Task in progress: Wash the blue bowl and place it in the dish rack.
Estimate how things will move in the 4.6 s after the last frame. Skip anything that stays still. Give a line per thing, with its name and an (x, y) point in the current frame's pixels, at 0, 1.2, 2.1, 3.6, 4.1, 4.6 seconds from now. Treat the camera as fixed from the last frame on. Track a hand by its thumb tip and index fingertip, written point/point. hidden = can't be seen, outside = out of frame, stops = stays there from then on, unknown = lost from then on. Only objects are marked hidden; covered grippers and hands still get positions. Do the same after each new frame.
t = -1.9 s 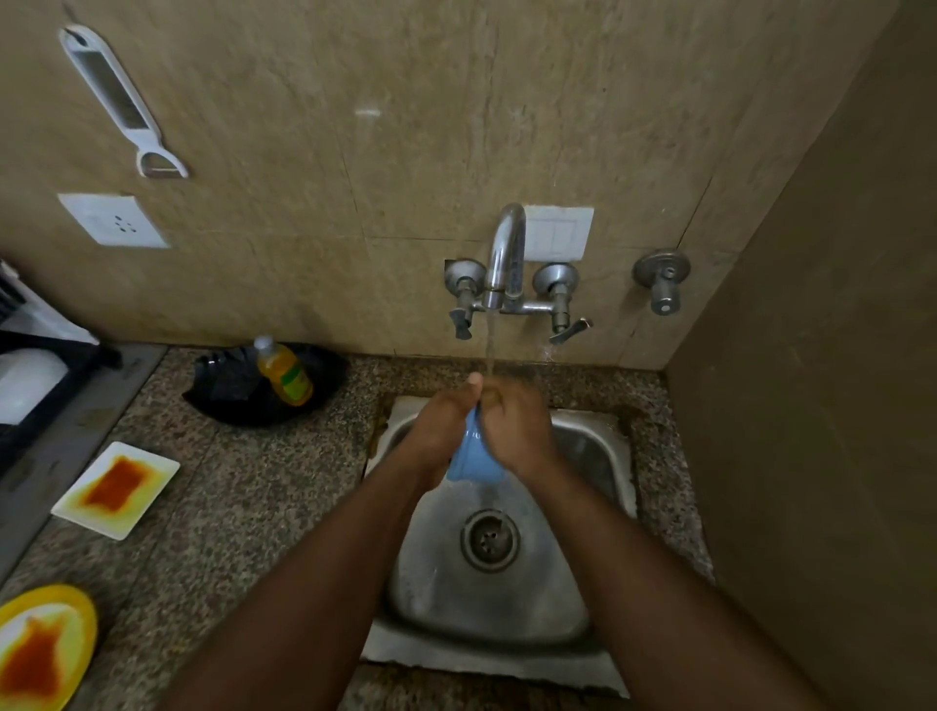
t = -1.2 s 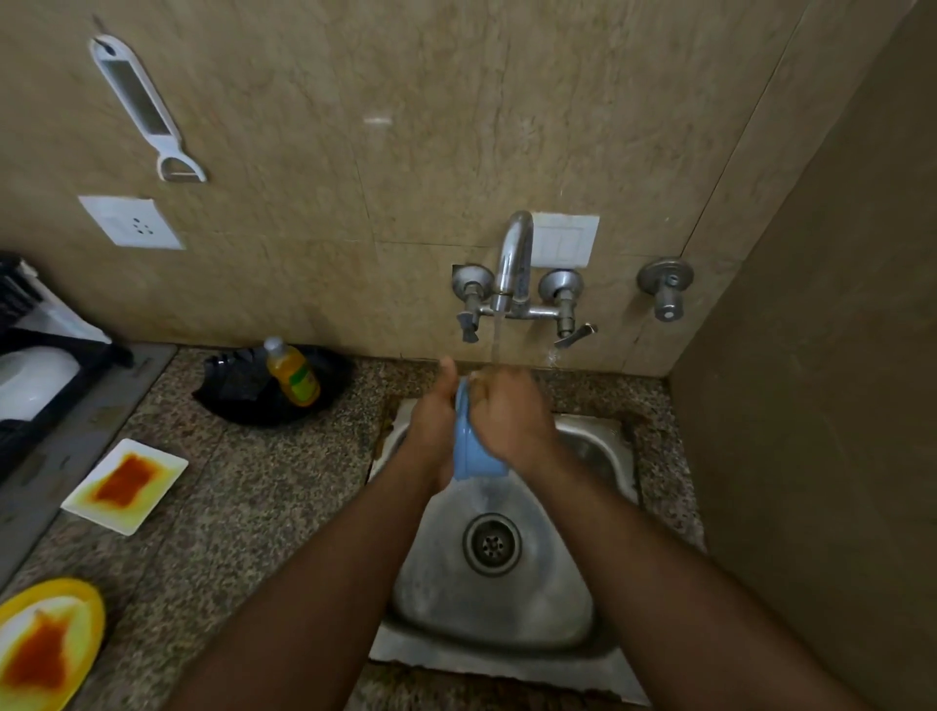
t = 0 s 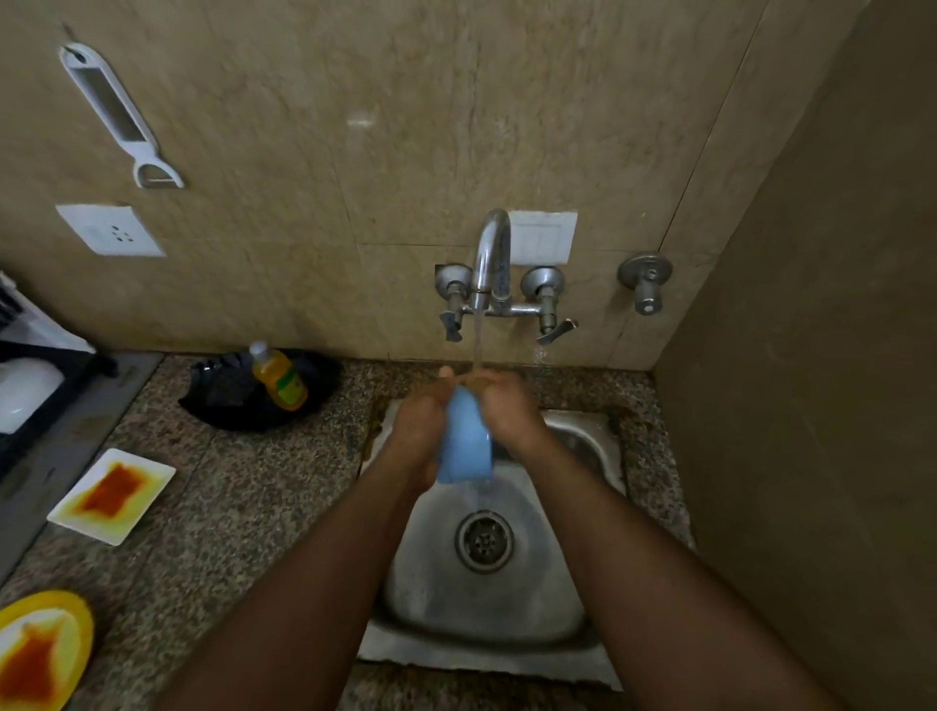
blue plastic bowl: (466, 437) (492, 410) (456, 406) (462, 421) (479, 424) (457, 437)
left hand: (452, 373)/(477, 394) (494, 413)/(492, 437) (429, 374)/(438, 355) (440, 356)/(448, 387) (457, 376)/(470, 399) (442, 365)/(476, 381)
right hand: (466, 385)/(457, 400) (505, 394)/(487, 397) (481, 405)/(466, 390) (492, 435)/(470, 442) (527, 406)/(502, 437) (459, 383)/(460, 379)

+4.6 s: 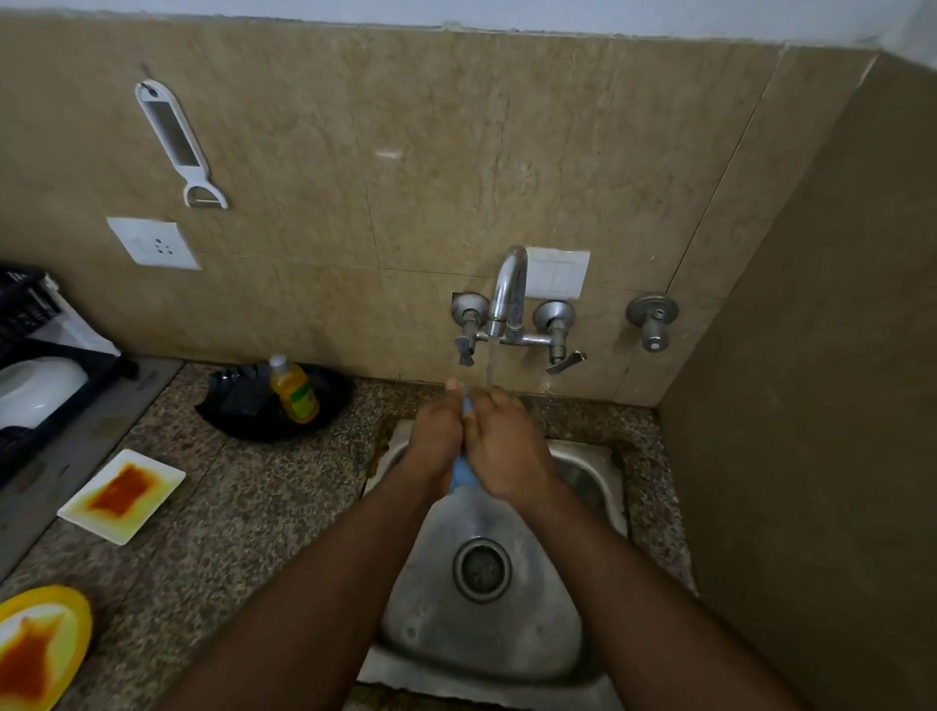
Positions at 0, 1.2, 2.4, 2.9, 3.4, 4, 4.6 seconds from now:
blue plastic bowl: (466, 457) (484, 441) (481, 373) (468, 390) (474, 409) (411, 454) (94, 437)
left hand: (456, 387)/(487, 404) (480, 470)/(477, 468) (494, 381)/(468, 380) (499, 432)/(459, 380) (494, 458)/(454, 393) (339, 446)/(339, 457) outside
right hand: (470, 406)/(471, 402) (499, 379)/(502, 353) (512, 420)/(502, 349) (492, 446)/(488, 373) (536, 432)/(512, 438) (412, 449)/(422, 459) (23, 417)/(69, 426)

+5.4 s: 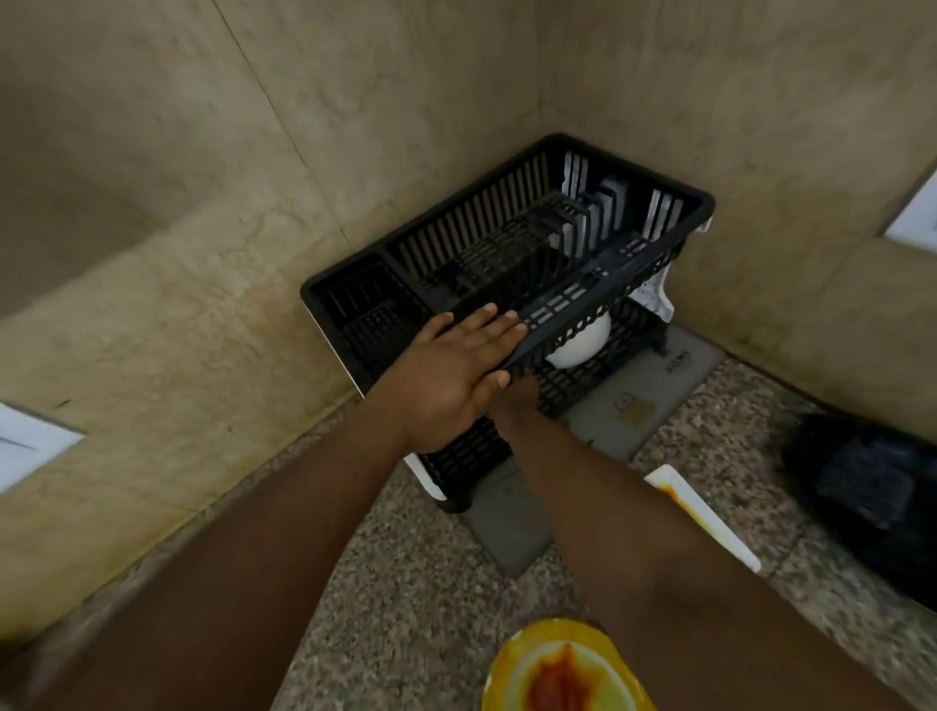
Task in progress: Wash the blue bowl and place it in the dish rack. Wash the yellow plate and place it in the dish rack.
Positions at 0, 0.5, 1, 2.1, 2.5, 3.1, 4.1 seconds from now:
blue plastic bowl: (540, 422) (487, 414) (480, 386) stops
round yellow plate: (564, 677) (564, 677) (564, 677) outside hidden outside outside
left hand: (501, 368)/(517, 322) (506, 374)/(518, 321) (548, 619)/(527, 559) unknown

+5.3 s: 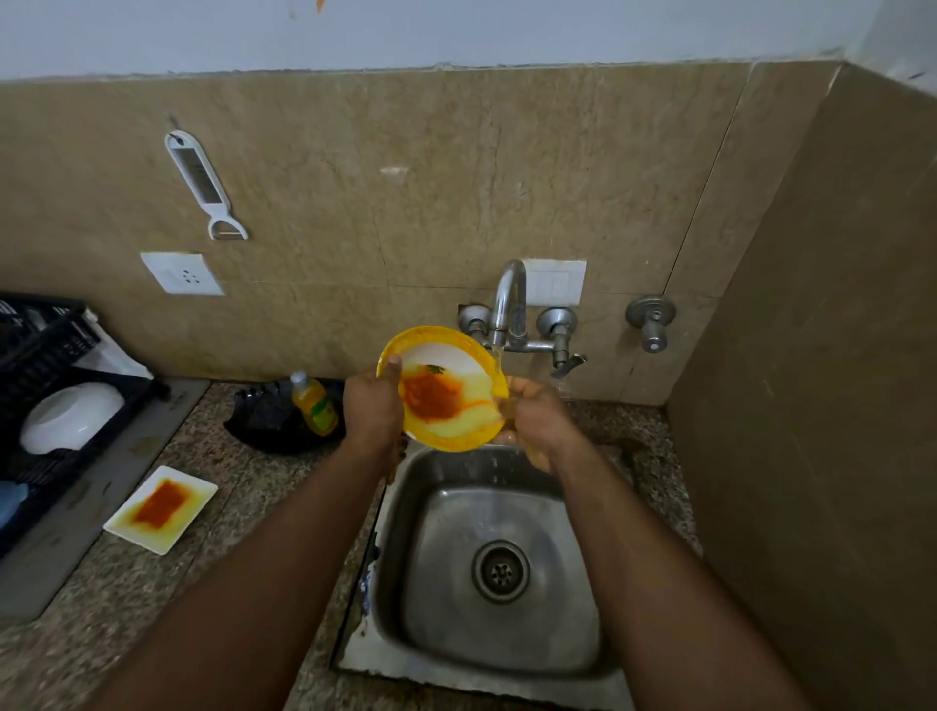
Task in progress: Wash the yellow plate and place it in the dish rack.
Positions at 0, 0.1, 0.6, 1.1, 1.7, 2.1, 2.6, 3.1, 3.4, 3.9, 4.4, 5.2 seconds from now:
round yellow plate: (442, 388) (441, 392) (439, 388) (447, 410) (428, 407) (438, 402) (443, 416) (437, 405) (442, 402) (460, 414) stops
left hand: (393, 355)/(394, 394) (390, 358)/(397, 391) (383, 379)/(398, 378) (393, 354)/(425, 376) (367, 384)/(382, 410) (385, 392)/(406, 409) (385, 370)/(398, 389) (370, 379)/(385, 386) (371, 386)/(384, 387) (396, 379)/(430, 391) (387, 393)/(409, 417) (421, 403)/(427, 406)
right hand: (492, 403)/(481, 390) (491, 420)/(481, 393) (480, 429)/(469, 399) (497, 389)/(488, 395) (479, 446)/(463, 401) (489, 435)/(480, 393) (494, 428)/(483, 391) (494, 442)/(484, 388) (501, 414)/(495, 383) (513, 388)/(506, 374) (507, 403)/(494, 395) (508, 408)/(505, 390)

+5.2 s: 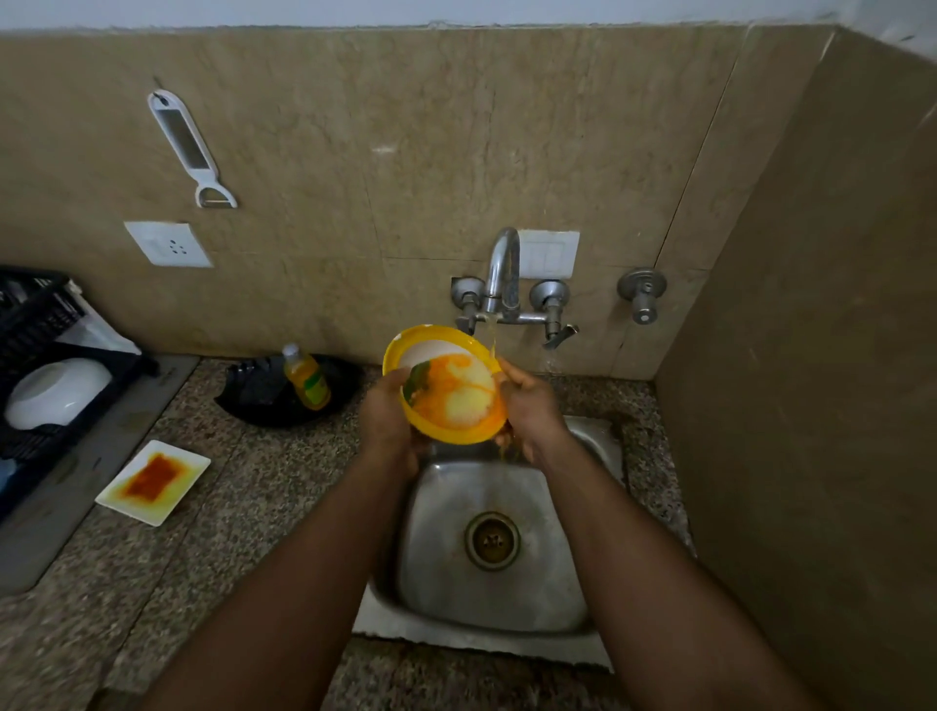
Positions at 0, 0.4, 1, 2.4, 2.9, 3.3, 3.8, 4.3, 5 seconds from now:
round yellow plate: (447, 384) (452, 419) (447, 415) (469, 466) (444, 430) (448, 405) (470, 409) (499, 437) (491, 440)
left hand: (414, 370)/(420, 374) (430, 429)/(433, 413) (422, 423)/(428, 418) (443, 482)/(442, 450) (427, 446)/(429, 426) (431, 415)/(424, 388) (446, 423)/(447, 405) (530, 457)/(525, 425) (512, 453)/(510, 424)
right hand: (501, 376)/(497, 360) (489, 440)/(478, 432) (464, 461)/(453, 446) (497, 460)/(508, 419) (465, 415)/(471, 391) (476, 410)/(487, 386) (479, 435)/(491, 407) (530, 416)/(530, 407) (526, 434)/(525, 438)

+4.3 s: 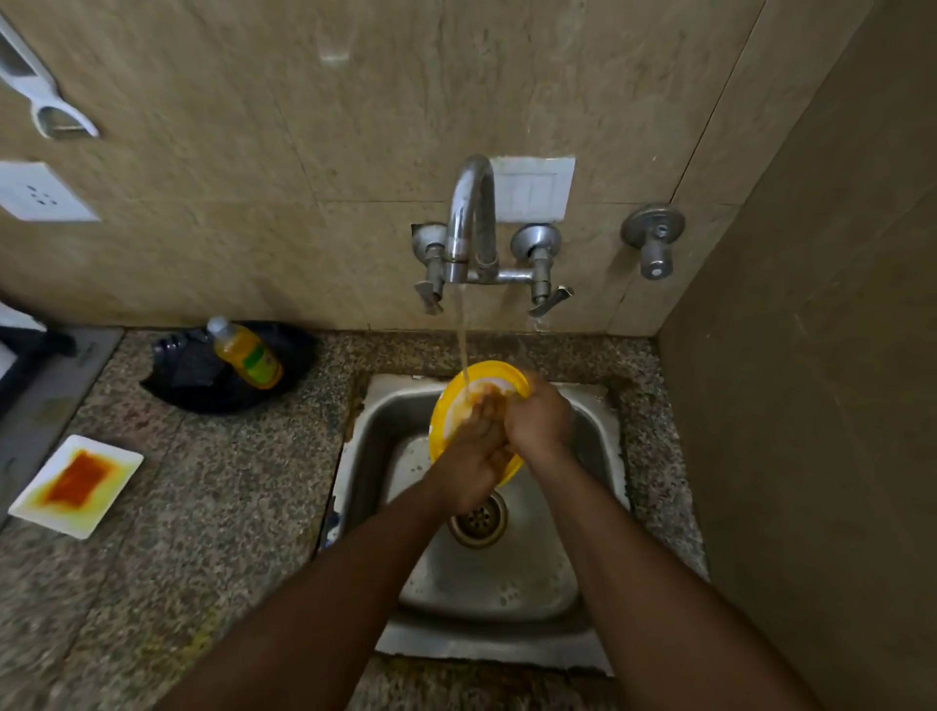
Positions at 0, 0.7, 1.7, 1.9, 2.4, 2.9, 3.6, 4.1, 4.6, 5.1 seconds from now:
round yellow plate: (479, 421) (469, 423) (487, 403) (496, 401) (474, 413) (476, 412) (470, 400) (464, 413) (454, 423) (445, 426)
left hand: (515, 447)/(509, 406) (495, 440)/(491, 403) (504, 447)/(486, 394) (519, 454)/(527, 437) (461, 420)/(422, 370) (467, 374)/(450, 414) (448, 394)/(445, 413) (446, 426)/(449, 409) (430, 443)/(430, 403) (425, 456)/(432, 434)
right hand: (515, 396)/(514, 383) (511, 415)/(510, 417) (526, 397)/(529, 383) (538, 386)/(542, 381) (510, 400)/(515, 392) (518, 425)/(531, 386) (507, 413)/(507, 392) (479, 424)/(490, 435) (496, 415)/(511, 422) (433, 448)/(448, 407)

